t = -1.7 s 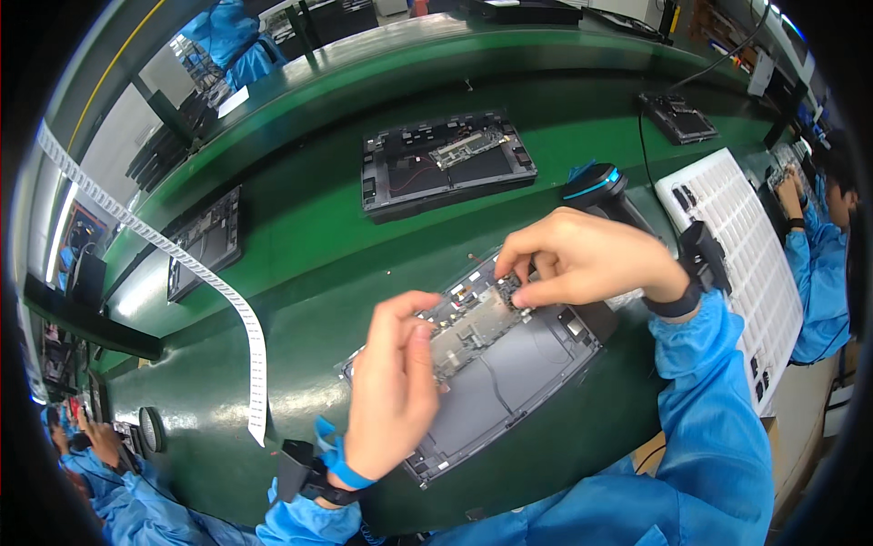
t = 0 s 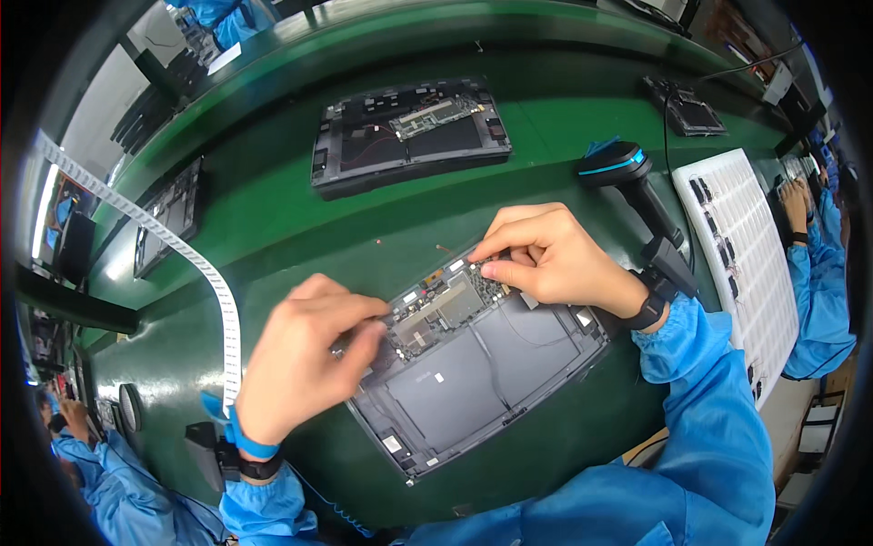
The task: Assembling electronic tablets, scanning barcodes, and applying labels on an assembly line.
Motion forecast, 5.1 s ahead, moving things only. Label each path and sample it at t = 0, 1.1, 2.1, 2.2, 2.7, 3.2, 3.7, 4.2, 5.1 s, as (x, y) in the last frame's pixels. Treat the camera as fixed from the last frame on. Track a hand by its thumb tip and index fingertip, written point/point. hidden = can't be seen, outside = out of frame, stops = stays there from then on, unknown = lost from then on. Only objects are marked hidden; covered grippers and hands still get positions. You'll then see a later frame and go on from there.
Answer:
gray tablet housing: (471, 366) (471, 366) (471, 366) (471, 366) (547, 336) (522, 306) (469, 180) (428, 98) (406, 92)
gray tablet housing: (409, 134) (409, 134) (409, 134) (409, 134) (407, 125) (405, 123) (488, 157) (532, 354) (532, 354)
tablet circuit board: (439, 308) (481, 298) (487, 297) (491, 295) (494, 291) (413, 73) stops
tablet circuit board: (436, 116) (436, 116) (436, 116) (436, 116) (436, 116) (436, 116) (520, 133) (581, 342) (581, 342)
white barcode label strip: (177, 246) (177, 246) (177, 246) (177, 246) (177, 246) (177, 246) (177, 246) (177, 246) (241, 103)
black foam mat: (602, 224) (602, 224) (602, 224) (602, 224) (612, 219) (622, 214) (561, 160) (496, 115) (554, 84)
left hand: (369, 333)/(382, 312) (460, 332)/(455, 291) (482, 328)/(484, 287) (485, 326)/(487, 279) (338, 150)/(308, 131) (300, 137)/(307, 145) (265, 278)/(287, 238) (318, 429)/(308, 419) (355, 298)/(355, 289)
right hand: (494, 273)/(477, 260) (551, 281)/(552, 275) (576, 283)/(549, 268) (580, 286)/(552, 270) (606, 279)/(596, 256) (611, 346)/(612, 286) (530, 178)/(536, 137) (516, 122)/(521, 102) (446, 285)/(436, 268)

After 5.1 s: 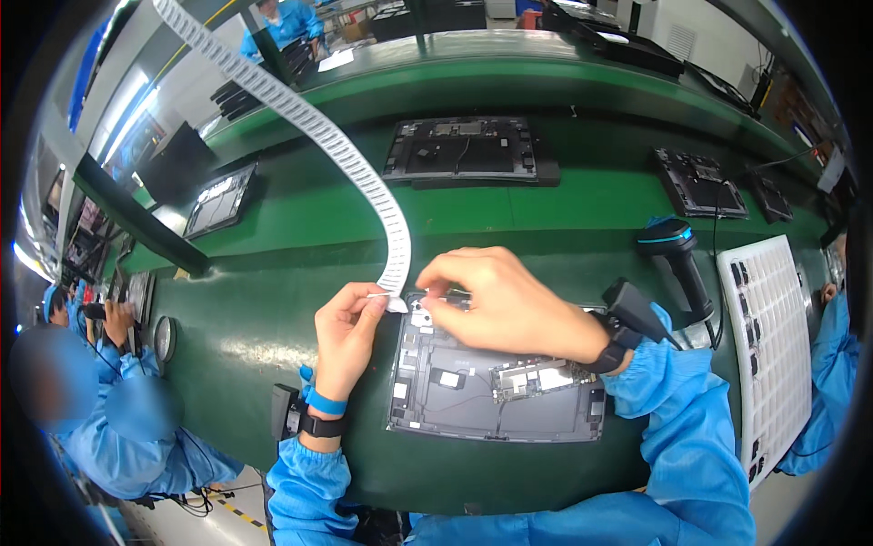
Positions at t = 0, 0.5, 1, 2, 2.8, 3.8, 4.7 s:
gray tablet housing: (494, 375) (494, 375) (506, 367) (365, 114) (317, 89) (193, 136) (390, 94)
black and blue barcode scanner: (672, 254) (672, 254) (672, 254) (672, 254) (672, 254) (655, 279) (685, 198)
white barcode label strip: (327, 136) (329, 147) (238, 162) stops
small white barcode label: hidden (403, 311) (423, 274) (537, 78) (424, 215) (239, 194) hidden
left hand: (381, 299)/(384, 293) (391, 314)/(385, 318) (480, 431)/(485, 377) (267, 156)/(291, 139) (280, 280)/(308, 203) (136, 216)/(158, 179) (329, 246)/(324, 207)
right hand: (435, 301)/(435, 289) (417, 301)/(422, 302) (534, 205)/(541, 201) (565, 102)/(536, 150) (432, 206)/(446, 254) (590, 324)/(591, 277) (609, 263)/(620, 206)

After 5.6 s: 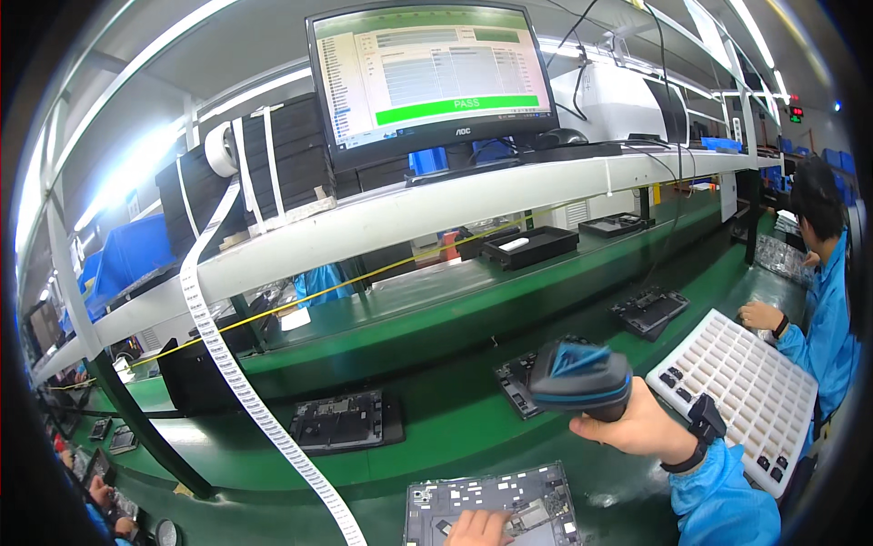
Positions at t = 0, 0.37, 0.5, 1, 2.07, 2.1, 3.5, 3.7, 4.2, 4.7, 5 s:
gray tablet housing: (491, 511) (495, 493) (490, 496) (480, 534) (541, 517) stops
tablet circuit board: (535, 516) (535, 516) (535, 516) (535, 516) (483, 486) (481, 487) (501, 482) (506, 479) (521, 467) (535, 458) (542, 454)
black and blue barcode scanner: (581, 382) (550, 471) (529, 471) (525, 488) (606, 398) stops
left hand: (508, 539)/(505, 520) (457, 525)/(478, 512) (436, 487)/(445, 474) (425, 494)/(422, 486) (453, 487)/(457, 503) (449, 486)/(456, 503) (480, 508)/(469, 495) (485, 506)/(474, 494) (498, 514)/(484, 495) (510, 509)/(498, 490) (514, 509)/(505, 486)
right hand: (573, 417)/(566, 392) (588, 473)/(568, 453) (575, 472)/(558, 451) (561, 493)/(545, 474) (509, 479)/(502, 468) (503, 480)/(495, 472) (521, 476)/(520, 475) (527, 476)/(527, 473) (557, 470)/(554, 462) (568, 476)/(563, 471) (574, 480)/(560, 472)

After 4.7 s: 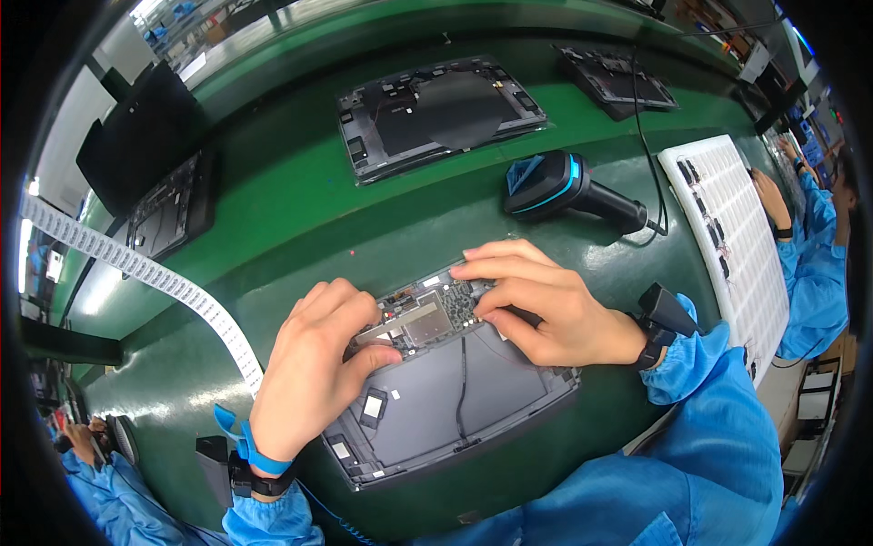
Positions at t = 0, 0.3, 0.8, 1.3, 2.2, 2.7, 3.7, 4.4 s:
gray tablet housing: (447, 379) (447, 379) (447, 379) (447, 379) (392, 209) (367, 122) (344, 139) (344, 139)
gray tablet housing: (439, 117) (439, 117) (439, 117) (437, 116) (365, 193) (473, 377) (367, 429) (367, 429)
tablet circuit board: (420, 319) (432, 314) (440, 313) (351, 101) stops
tablet circuit board: (456, 82) (456, 82) (456, 82) (456, 82) (362, 110) (361, 445) stops
white barcode label strip: (157, 276) (157, 276) (157, 276) (157, 276) (157, 276) (157, 276) (98, 297) hidden
black foam mat: (484, 445) (484, 445) (484, 445) (484, 445) (401, 276) (360, 181) (357, 188) (357, 188)
left hand: (393, 361)/(371, 326) (401, 359)/(385, 317) (392, 396)/(392, 341) (341, 143)/(320, 169) (183, 328)/(193, 280) (369, 442)/(338, 406) (369, 424)/(365, 426) (314, 419)/(290, 410)
right hand: (495, 313)/(489, 307) (504, 320)/(483, 304) (510, 317)/(486, 299) (569, 389)/(569, 341) (438, 194)/(444, 183) (444, 161)/(447, 128) (438, 460)/(423, 426) (675, 470)/(651, 454)

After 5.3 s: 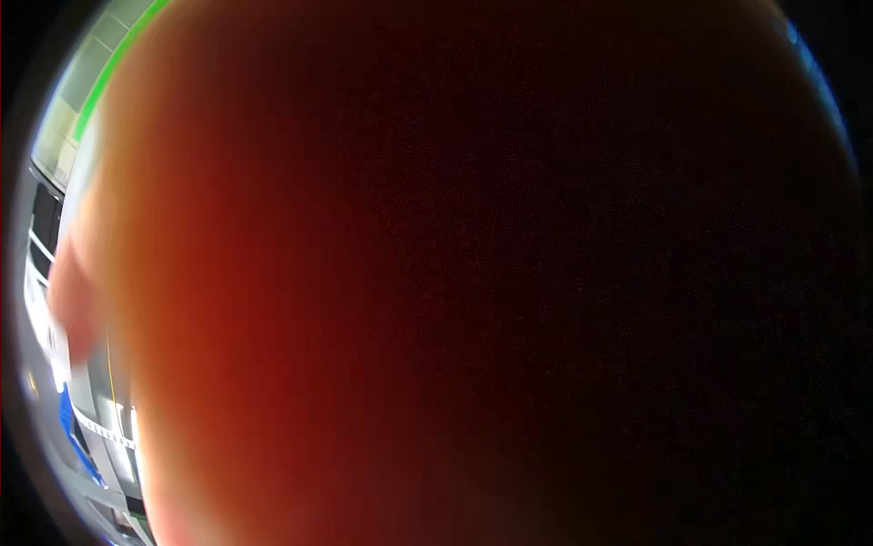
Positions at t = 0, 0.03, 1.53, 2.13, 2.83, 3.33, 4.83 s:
gray tablet housing: (410, 535) (410, 535) (410, 535) (410, 535) outside (181, 487) (171, 494)
black and blue barcode scanner: (462, 327) (462, 327) (462, 327) (462, 327) (462, 327) hidden (291, 507)
small white barcode label: hidden hidden hidden hidden (99, 453) (217, 510) (196, 510)
left hand: (520, 511)/(509, 488) (514, 527)/(501, 501) outside outside outside (189, 526)/(180, 511) (175, 509)/(164, 490)
right hand: (513, 426)/(484, 371) (493, 452)/(460, 393) outside/(259, 524) (231, 538)/(200, 478) (161, 517)/(125, 413) (219, 515)/(226, 512) (334, 526)/(307, 510)

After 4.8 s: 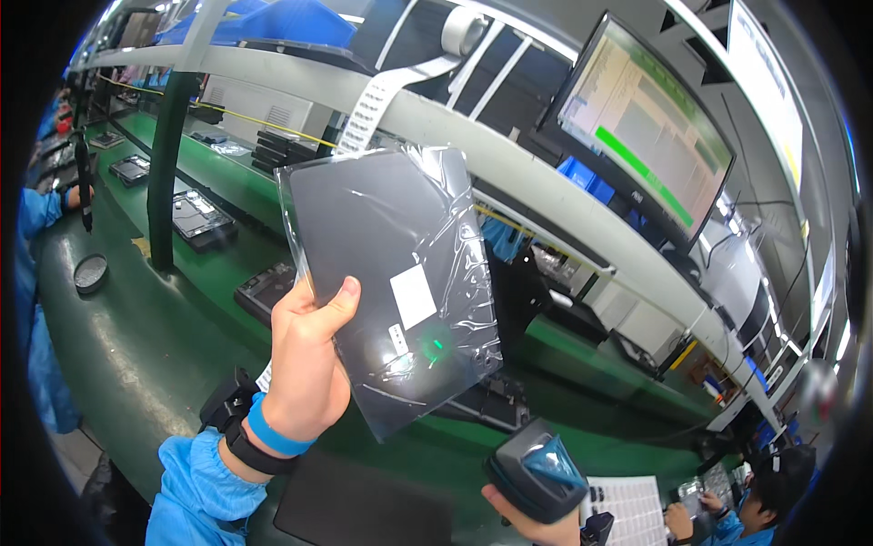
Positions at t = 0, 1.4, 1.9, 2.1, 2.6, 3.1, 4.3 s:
gray tablet housing: (393, 280) (408, 500) (412, 509) stops
tablet circuit board: hidden hidden (405, 525) (392, 532) (393, 530) (421, 541) (434, 504)
black and blue barcode scanner: (536, 471) (509, 473) (477, 525) (483, 541) outside (539, 498) (549, 494)
left hand: (357, 275)/(374, 251) outside/(383, 540) (362, 529)/(395, 506) (349, 541)/(372, 505) (362, 539)/(378, 512) (380, 534)/(403, 521) (394, 504)/(421, 485)
right hand: (484, 496)/(492, 473) (507, 505)/(520, 478) outside/(472, 532) outside/(461, 545) outside (537, 505)/(557, 488) (457, 508)/(461, 503)

